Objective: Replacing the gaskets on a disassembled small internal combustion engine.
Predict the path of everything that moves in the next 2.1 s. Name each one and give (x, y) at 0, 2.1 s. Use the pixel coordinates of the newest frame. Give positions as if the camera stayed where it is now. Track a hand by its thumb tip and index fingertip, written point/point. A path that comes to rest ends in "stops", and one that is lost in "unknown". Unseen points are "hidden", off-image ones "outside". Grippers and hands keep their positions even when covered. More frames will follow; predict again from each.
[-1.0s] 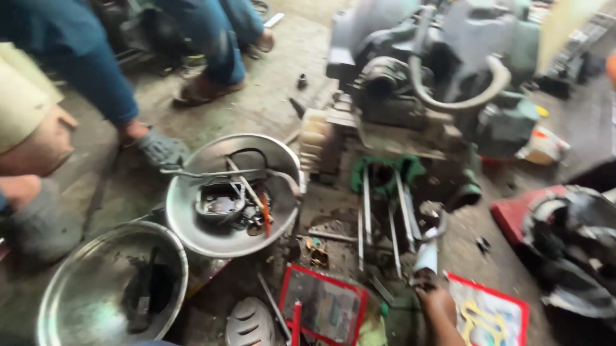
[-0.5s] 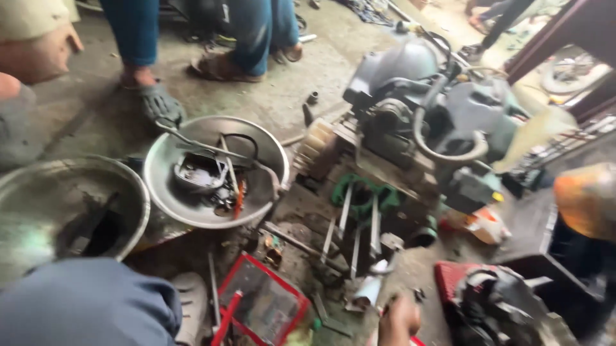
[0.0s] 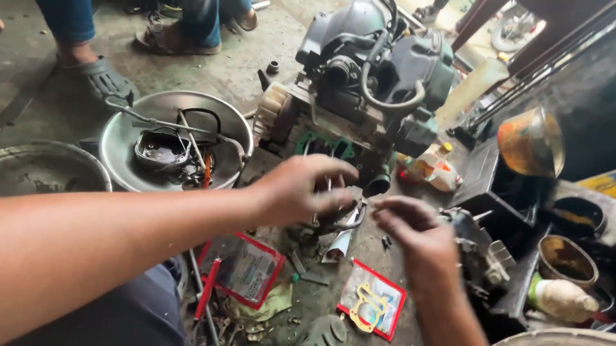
left hand: (352, 201)/(357, 176) (304, 322)/(303, 323)
right hand: (391, 210)/(391, 199) (356, 269)/(355, 258)

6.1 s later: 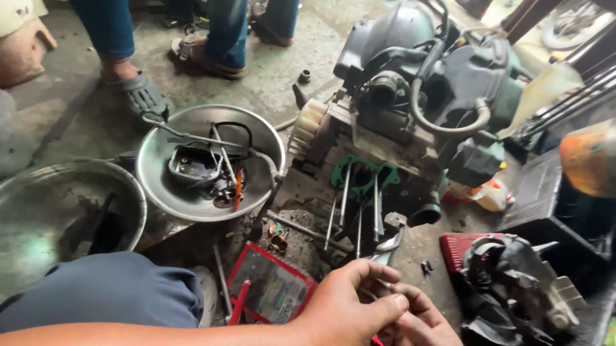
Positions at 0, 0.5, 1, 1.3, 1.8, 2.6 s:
small reddish-brown peanut-like piece: hidden (393, 304) (408, 311) (414, 307) (419, 314) hidden
left hand: (398, 304)/(390, 279) (397, 321)/(394, 293) (403, 319)/(405, 312) (400, 307)/(406, 302) (402, 307)/(406, 302) (399, 321)/(402, 317)
right hand: (403, 310)/(392, 291) (403, 319)/(399, 298) (416, 322)/(410, 306) (424, 317)/(418, 301) (434, 320)/(424, 304) (474, 335)/(468, 315)

